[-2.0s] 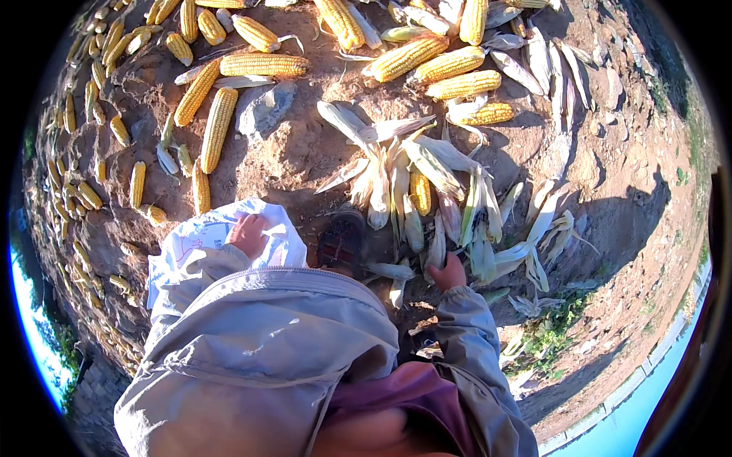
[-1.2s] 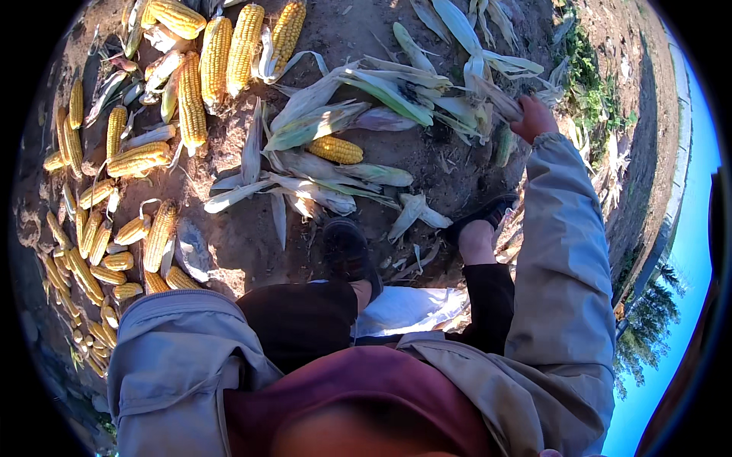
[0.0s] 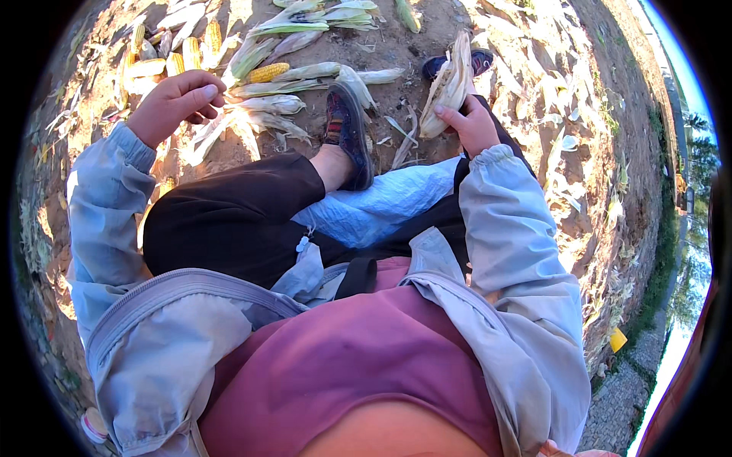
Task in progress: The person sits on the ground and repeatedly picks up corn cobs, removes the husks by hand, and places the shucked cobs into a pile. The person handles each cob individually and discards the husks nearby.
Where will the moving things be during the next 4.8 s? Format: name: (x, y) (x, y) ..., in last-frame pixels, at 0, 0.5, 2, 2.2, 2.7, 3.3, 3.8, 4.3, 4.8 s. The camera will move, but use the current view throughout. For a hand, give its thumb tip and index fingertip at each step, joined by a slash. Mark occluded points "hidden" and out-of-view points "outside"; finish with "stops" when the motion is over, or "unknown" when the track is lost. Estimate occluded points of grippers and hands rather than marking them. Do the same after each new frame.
corn cob with dry pale husk and brown rotten kernels: (447, 87) (348, 27) outside outside outside outside outside outside outside
left hand: (216, 86)/(227, 87) (335, 63)/(333, 45) outside outside outside outside outside outside outside
right hand: (438, 105)/(441, 96) (357, 35)/(350, 36) outside outside outside outside outside outside outside

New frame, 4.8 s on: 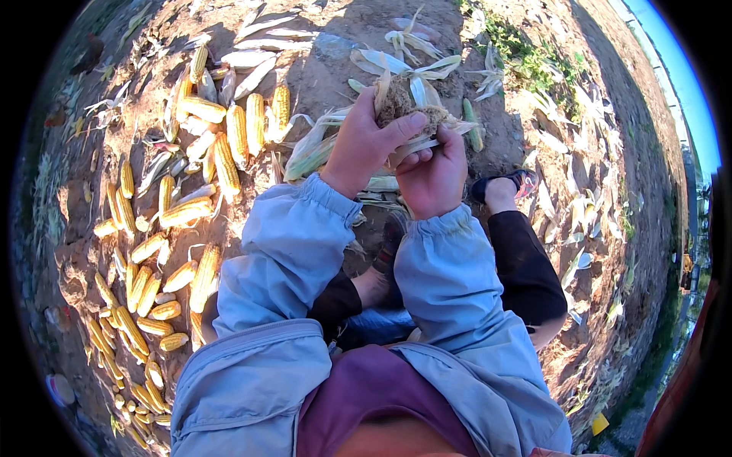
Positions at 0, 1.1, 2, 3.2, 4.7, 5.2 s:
corn cob with dry pale husk and brown rotten kernels: (409, 114) (415, 127) (386, 139) (106, 111) hidden hidden
slim corn cob with pale green husk: hidden hidden (368, 186) (368, 186) (368, 186) (391, 182)
left hand: (410, 115)/(406, 101) (392, 107)/(399, 95) (312, 85)/(327, 83) (95, 137)/(105, 132) (241, 162)/(243, 180) (380, 186)/(378, 180)
right hand: (442, 127)/(422, 112) (478, 141)/(438, 110) (457, 159)/(441, 147) (267, 113)/(245, 109) (422, 195)/(412, 187) (424, 186)/(421, 178)

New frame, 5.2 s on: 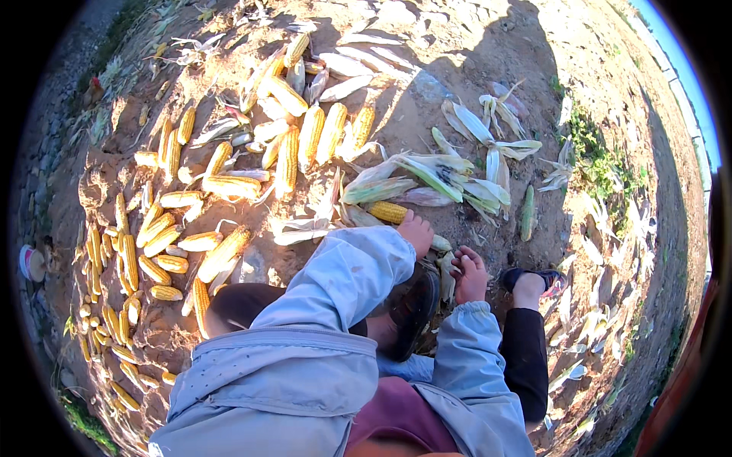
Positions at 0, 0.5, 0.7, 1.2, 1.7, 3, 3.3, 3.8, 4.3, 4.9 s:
slim corn cob with pale green husk: (437, 242) (471, 253) (488, 259) (510, 285) (518, 300) (496, 281) (526, 278) (555, 326) (549, 328) (556, 338)
left hand: (424, 241)/(424, 235) (461, 248)/(467, 224) (491, 230)/(481, 193) (503, 303)/(502, 276) (507, 318)/(512, 288) (471, 231)/(495, 245) (505, 262)/(519, 266) (527, 304)/(528, 292) (519, 301)/(513, 302) (528, 313)/(532, 290)
right hand: (465, 257)/(465, 249) (458, 255)/(471, 234) (494, 248)/(492, 236) (526, 276)/(517, 269) (534, 285)/(528, 278) (508, 319)/(503, 325) (515, 323)/(504, 320) (556, 318)/(554, 295) (557, 313)/(542, 298) (570, 322)/(555, 309)

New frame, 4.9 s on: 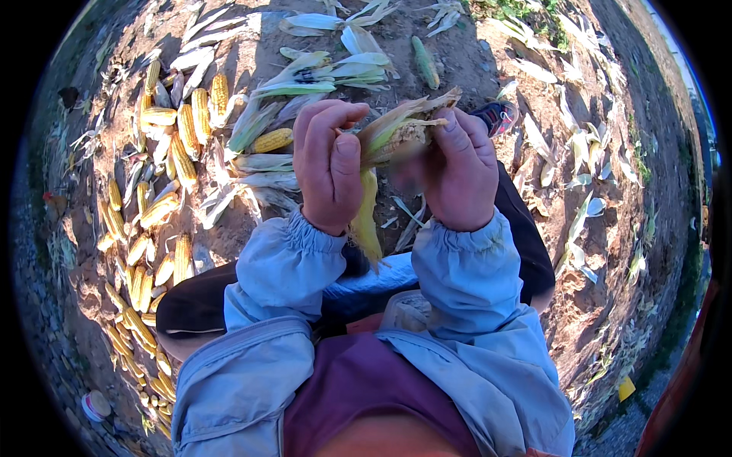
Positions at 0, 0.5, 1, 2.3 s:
slim corn cob with pale green husk: (395, 135) (393, 155) (364, 125) (347, 133)
left hand: (361, 133)/(361, 106) (415, 191)/(392, 105) (335, 96)/(361, 98) (308, 84)/(336, 85)
right hand: (450, 111)/(414, 108) (447, 122)/(416, 119) (436, 124)/(425, 124) (359, 178)/(362, 155)

